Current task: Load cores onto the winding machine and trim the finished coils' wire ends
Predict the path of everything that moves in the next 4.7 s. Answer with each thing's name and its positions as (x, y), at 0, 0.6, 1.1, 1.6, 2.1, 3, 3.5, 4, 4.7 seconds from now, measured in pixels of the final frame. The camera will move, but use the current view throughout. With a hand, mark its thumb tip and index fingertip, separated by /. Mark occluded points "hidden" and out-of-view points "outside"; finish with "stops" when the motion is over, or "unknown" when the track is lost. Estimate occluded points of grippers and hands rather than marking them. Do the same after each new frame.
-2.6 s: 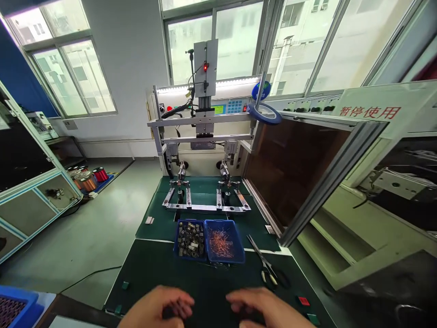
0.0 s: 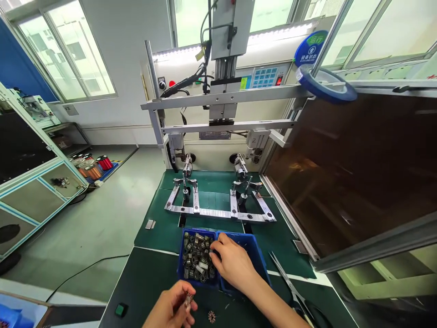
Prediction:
copper-wound coil: (189, 301) (199, 311) stops
dark ring core: hidden (214, 259) (222, 261) (232, 250) (249, 179) (246, 184) (244, 187) hidden hidden
dark ring core: hidden hidden (188, 245) (175, 239) (175, 240) (176, 240) (177, 244) (181, 231) (184, 176)
left hand: (193, 307)/(193, 296) (181, 256)/(183, 252) (188, 245)/(190, 245) (175, 239)/(171, 231) unknown
right hand: (215, 252)/(212, 251) (217, 266)/(209, 255) (227, 268)/(218, 261) (233, 257)/(227, 247) (247, 182)/(249, 179) (244, 186)/(246, 185) (245, 189)/(245, 187) (247, 214)/(247, 205) (255, 257)/(249, 252)

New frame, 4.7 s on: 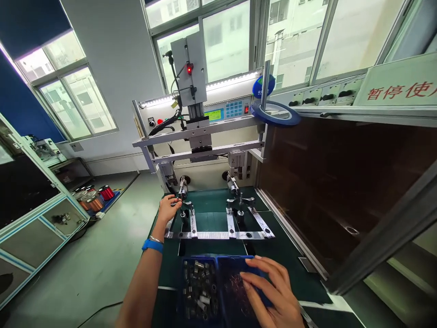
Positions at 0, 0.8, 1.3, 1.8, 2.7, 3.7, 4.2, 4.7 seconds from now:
left hand: (180, 203)/(179, 202) (182, 205)/(181, 203) (183, 209)/(182, 207) (182, 210)/(181, 208) (186, 237)/(185, 229) (186, 301)/(201, 294) (178, 197)/(178, 195) (180, 204)/(179, 204)

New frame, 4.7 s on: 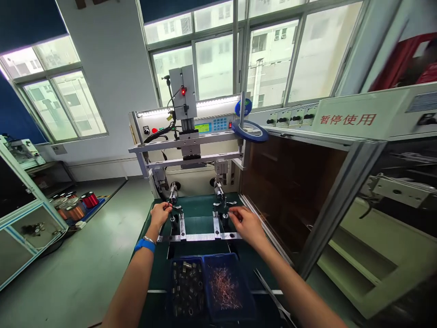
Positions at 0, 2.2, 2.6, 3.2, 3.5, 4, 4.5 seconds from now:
copper-wound coil: outside outside outside outside (201, 283) (202, 293) (200, 295)
small metal sleeve: hidden hidden hidden hidden (204, 284) (205, 293) (205, 293)

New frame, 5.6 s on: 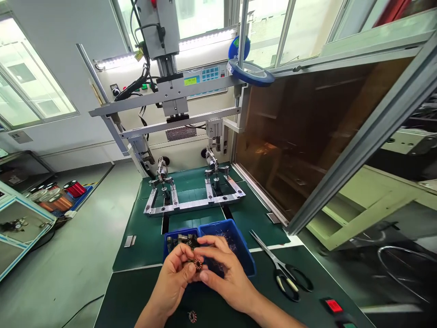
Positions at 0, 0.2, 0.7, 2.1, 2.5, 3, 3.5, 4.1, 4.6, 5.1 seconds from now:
scissors: (279, 264) (279, 264) (279, 264) (279, 264) (279, 264) (279, 264) (279, 264) (284, 268) (285, 288) (249, 273)
copper-wound coil: (197, 264) (204, 270) (202, 271) (206, 278) (205, 275) (204, 274) (205, 272) (198, 266) (209, 266) (212, 261)
left hand: (196, 261)/(191, 258) (204, 269)/(196, 265) (201, 262)/(199, 263) (213, 279)/(216, 279) (212, 273)/(216, 281) (211, 271)/(216, 280) (206, 268)/(210, 274) (198, 261)/(201, 265) (212, 260)/(214, 269) (226, 259)/(221, 265)
right hand: (201, 273)/(196, 253) (207, 264)/(203, 265) (209, 272)/(200, 260) (209, 267)/(206, 268) (208, 266)/(206, 268) (207, 269)/(207, 272) (243, 255)/(240, 251) (293, 280)/(290, 271) (296, 304)/(272, 279) (265, 287)/(245, 273)

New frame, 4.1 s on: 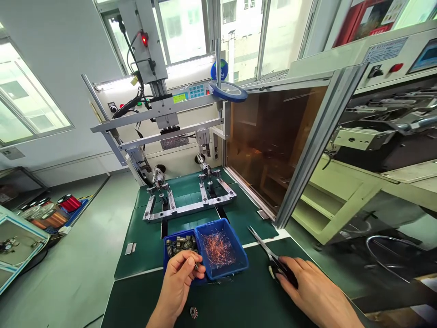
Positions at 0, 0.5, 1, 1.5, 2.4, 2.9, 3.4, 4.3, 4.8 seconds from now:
scissors: (273, 259) (272, 273) (242, 264) (248, 267) (257, 266) (271, 265) stops
copper-wound coil: (196, 265) (209, 262) (216, 256) (220, 257) (216, 269) hidden hidden hidden hidden
copper-wound coil: (193, 313) (193, 313) (193, 313) (193, 313) (193, 313) (193, 313) (201, 319) (202, 265) (197, 258)
small metal sleeve: hidden hidden hidden hidden hidden hidden hidden (206, 264) (200, 256)
left hand: (194, 256)/(198, 261) (207, 254)/(209, 262) (219, 252)/(216, 259) (222, 254)/(219, 260) (219, 262)/(216, 271) (153, 299)/(154, 302) (154, 297)/(150, 290) (200, 261)/(199, 262) (196, 255)/(195, 256)
right hand: (281, 268)/(279, 262) (280, 285)/(261, 268) (254, 274)/(237, 265) (258, 276)/(244, 271) (260, 270)/(251, 268) (238, 300)/(233, 293) (195, 327)/(192, 314) (205, 250)/(202, 251) (207, 257)/(205, 254)

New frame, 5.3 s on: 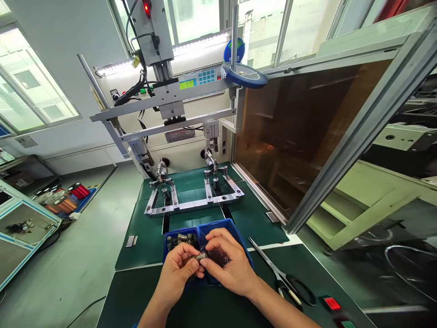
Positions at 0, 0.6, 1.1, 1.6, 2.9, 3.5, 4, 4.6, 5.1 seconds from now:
copper-wound coil: (199, 259) (179, 248) (181, 246) (193, 256) (203, 271) (202, 269) stops
left hand: (199, 258)/(196, 257) (177, 240)/(179, 239) (178, 241)/(179, 241) (192, 253)/(190, 250) (202, 270)/(203, 262) (202, 265)/(208, 258) (210, 268)/(211, 276) (204, 261)/(206, 266) (202, 258)/(204, 263)
right hand: (207, 259)/(207, 252) (205, 256)/(200, 252) (204, 261)/(200, 259) (201, 265)/(196, 246) (208, 263)/(207, 270) (206, 262)/(205, 269) (206, 261)/(207, 265) (237, 251)/(232, 247) (294, 286)/(289, 277)

